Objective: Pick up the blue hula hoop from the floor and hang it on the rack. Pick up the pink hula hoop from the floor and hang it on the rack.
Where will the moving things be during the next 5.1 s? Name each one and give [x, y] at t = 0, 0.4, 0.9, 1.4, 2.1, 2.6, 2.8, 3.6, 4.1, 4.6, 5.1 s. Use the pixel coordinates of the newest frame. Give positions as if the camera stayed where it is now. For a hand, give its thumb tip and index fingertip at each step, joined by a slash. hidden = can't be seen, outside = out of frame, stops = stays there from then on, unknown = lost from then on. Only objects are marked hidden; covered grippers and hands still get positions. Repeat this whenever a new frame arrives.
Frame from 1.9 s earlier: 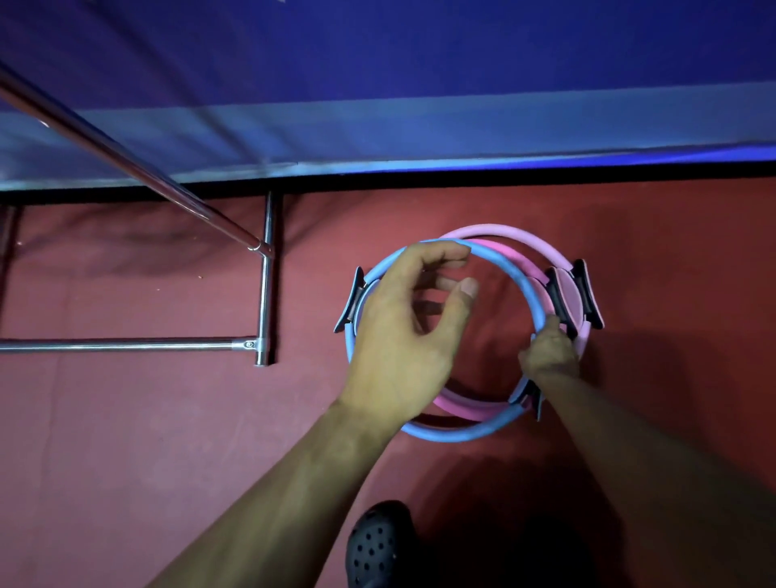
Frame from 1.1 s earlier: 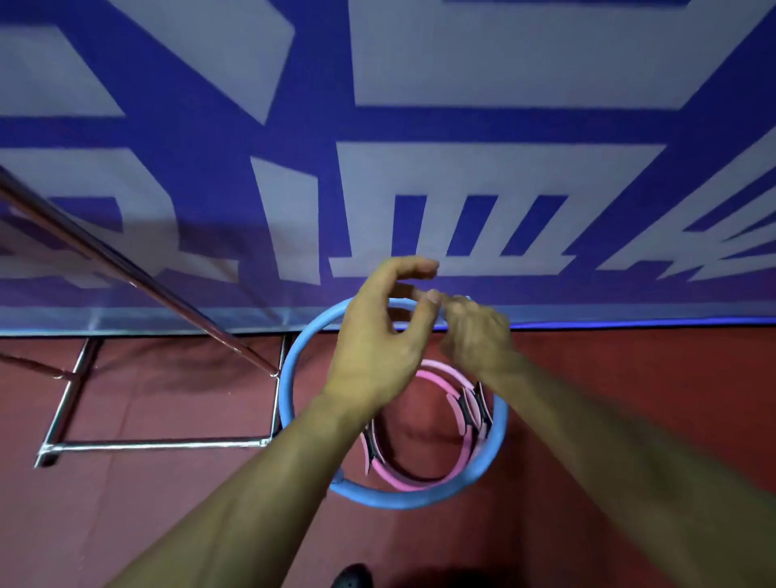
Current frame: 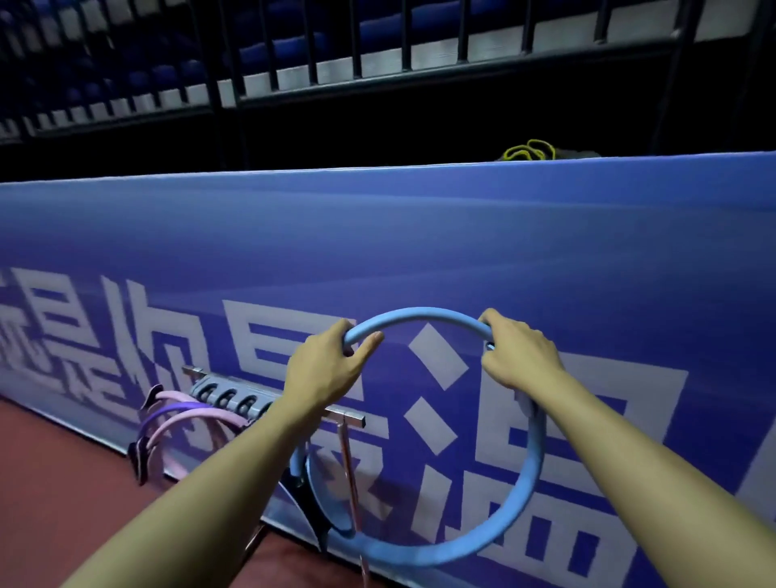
blue hoop with grip pads: [417, 436] [335, 457] [208, 505] [191, 513] [231, 516] [237, 508] [244, 503] [251, 498] [264, 480] stops
left hand: [378, 333]/[355, 341] [287, 364]/[264, 384] [114, 412]/[90, 421] [112, 429]/[96, 425] [194, 426]/[194, 421] [224, 417]/[223, 413] [230, 413]/[228, 411] [232, 423]/[228, 421] [255, 401]/[264, 401] [282, 434]/[289, 435] [310, 514]/[326, 511]
right hand: [501, 347]/[487, 330] [377, 363]/[387, 359] [114, 416]/[121, 389] [119, 434]/[130, 419] [206, 432]/[216, 425] [235, 428]/[241, 424] [243, 423]/[249, 421] [257, 419]/[249, 424] [256, 411]/[271, 407] [285, 448]/[302, 445] [313, 545]/[333, 527]

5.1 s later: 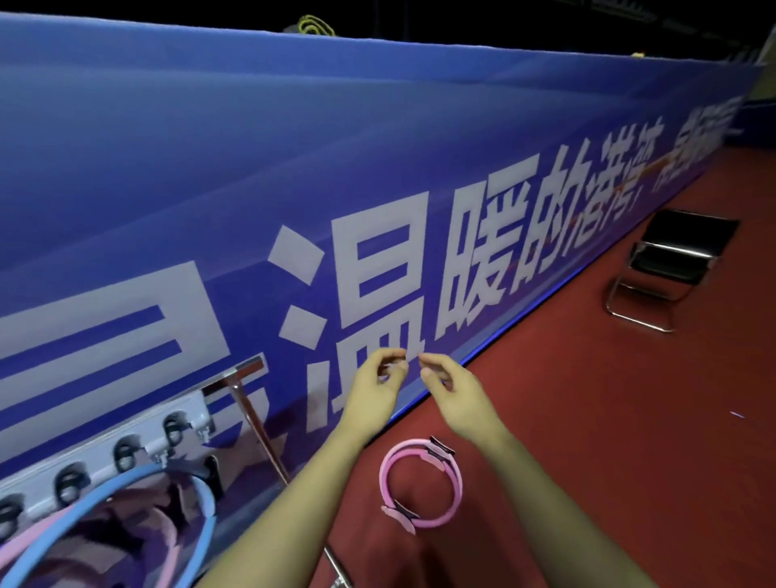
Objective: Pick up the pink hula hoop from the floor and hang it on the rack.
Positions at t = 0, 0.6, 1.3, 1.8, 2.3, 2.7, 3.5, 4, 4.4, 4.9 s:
bright pink hoop with grip pads: [420, 487] [420, 487] [420, 487] [420, 487] [420, 487] [420, 487] [427, 487] [422, 454] [406, 397] [398, 321]
left hand: [405, 363]/[407, 355] [505, 329]/[506, 322] [461, 276]/[463, 271] [417, 296]/[412, 293] [405, 355]/[398, 352] [397, 424]/[393, 420] [390, 475]/[388, 470] [391, 411]/[390, 406] [388, 333]/[387, 327] [383, 245]/[378, 249]
right hand: [424, 371]/[418, 357] [518, 343]/[511, 331] [468, 291]/[461, 285] [428, 297]/[418, 295] [414, 380]/[406, 381] [398, 447]/[393, 449] [417, 519]/[425, 517] [404, 438]/[406, 441] [384, 362]/[396, 366] [383, 256]/[393, 267]

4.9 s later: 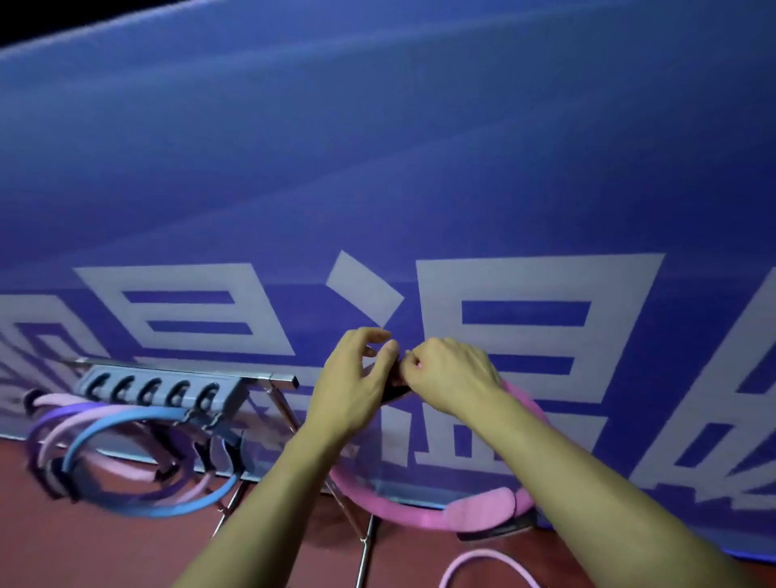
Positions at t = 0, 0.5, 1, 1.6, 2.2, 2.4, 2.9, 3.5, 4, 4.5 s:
bright pink hoop with grip pads: [436, 449] [288, 455] [77, 502] [46, 522] [113, 507] [121, 500] [148, 481] [167, 462] [173, 463] [179, 459]
left hand: [393, 343]/[394, 342] [215, 341]/[193, 374] outside outside [82, 433]/[98, 426] [101, 427]/[102, 433] [135, 417]/[139, 415] [155, 413]/[161, 406] [154, 423]/[165, 410] [157, 392]/[172, 386]
right hand: [408, 353]/[425, 378] [238, 319]/[273, 351] [153, 410]/[174, 403] [106, 438]/[89, 431] [125, 452]/[139, 439] [133, 441]/[143, 427] [161, 432]/[167, 421] [183, 419]/[191, 408] [192, 411]/[190, 412] [162, 398]/[184, 391]

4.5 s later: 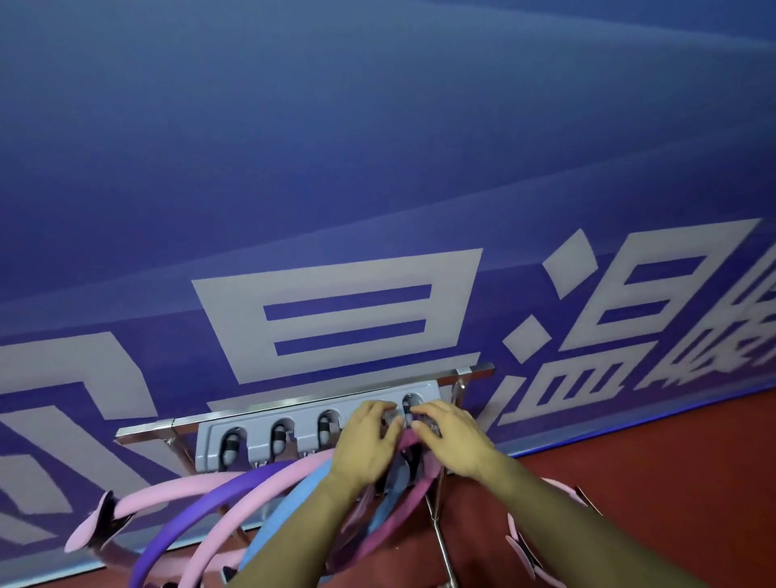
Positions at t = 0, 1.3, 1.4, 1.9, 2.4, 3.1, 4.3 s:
left hand: [400, 416]/[396, 408] outside/[759, 447] outside outside outside outside [706, 384]/[687, 377]
right hand: [413, 421]/[411, 409] outside outside outside outside outside [707, 359]/[689, 350]

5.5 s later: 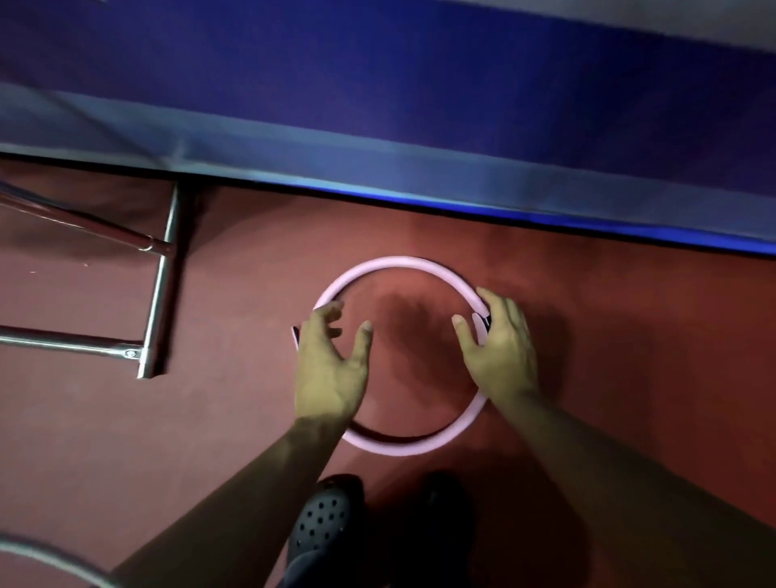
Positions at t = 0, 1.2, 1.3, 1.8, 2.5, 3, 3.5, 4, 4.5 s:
light pink hoop with grip pads: [398, 355] [420, 347] [426, 329] hidden hidden hidden hidden hidden hidden
left hand: [371, 321]/[345, 307] [283, 339]/[232, 280] [242, 325]/[171, 244] unknown
right hand: [459, 319]/[480, 295] [547, 269]/[586, 257] [574, 237]/[629, 209] unknown

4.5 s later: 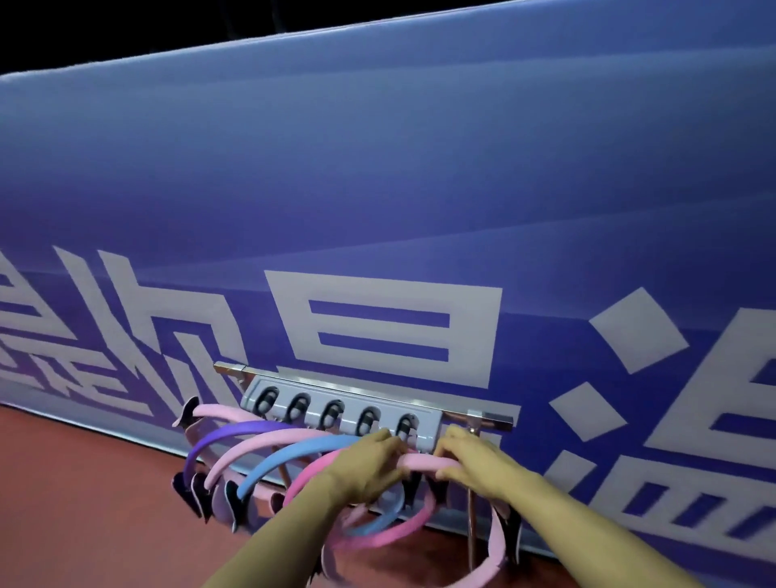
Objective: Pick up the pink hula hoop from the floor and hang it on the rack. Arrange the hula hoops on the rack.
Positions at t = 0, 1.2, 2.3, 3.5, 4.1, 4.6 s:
light pink hoop with grip pads: [412, 531] [405, 509] stops
light pink hoop with grip pads: [249, 452] [249, 452] [249, 452] [233, 459] stops
left hand: [408, 468]/[402, 454] [408, 429]/[396, 436] [252, 380]/[246, 391] [233, 421]/[226, 433] [231, 416]/[226, 420] [250, 433]/[257, 419]
right hand: [436, 475]/[438, 462] [431, 416]/[424, 422] [282, 394]/[278, 394] [249, 429]/[257, 420] [249, 429]/[257, 417] [269, 443]/[279, 427]

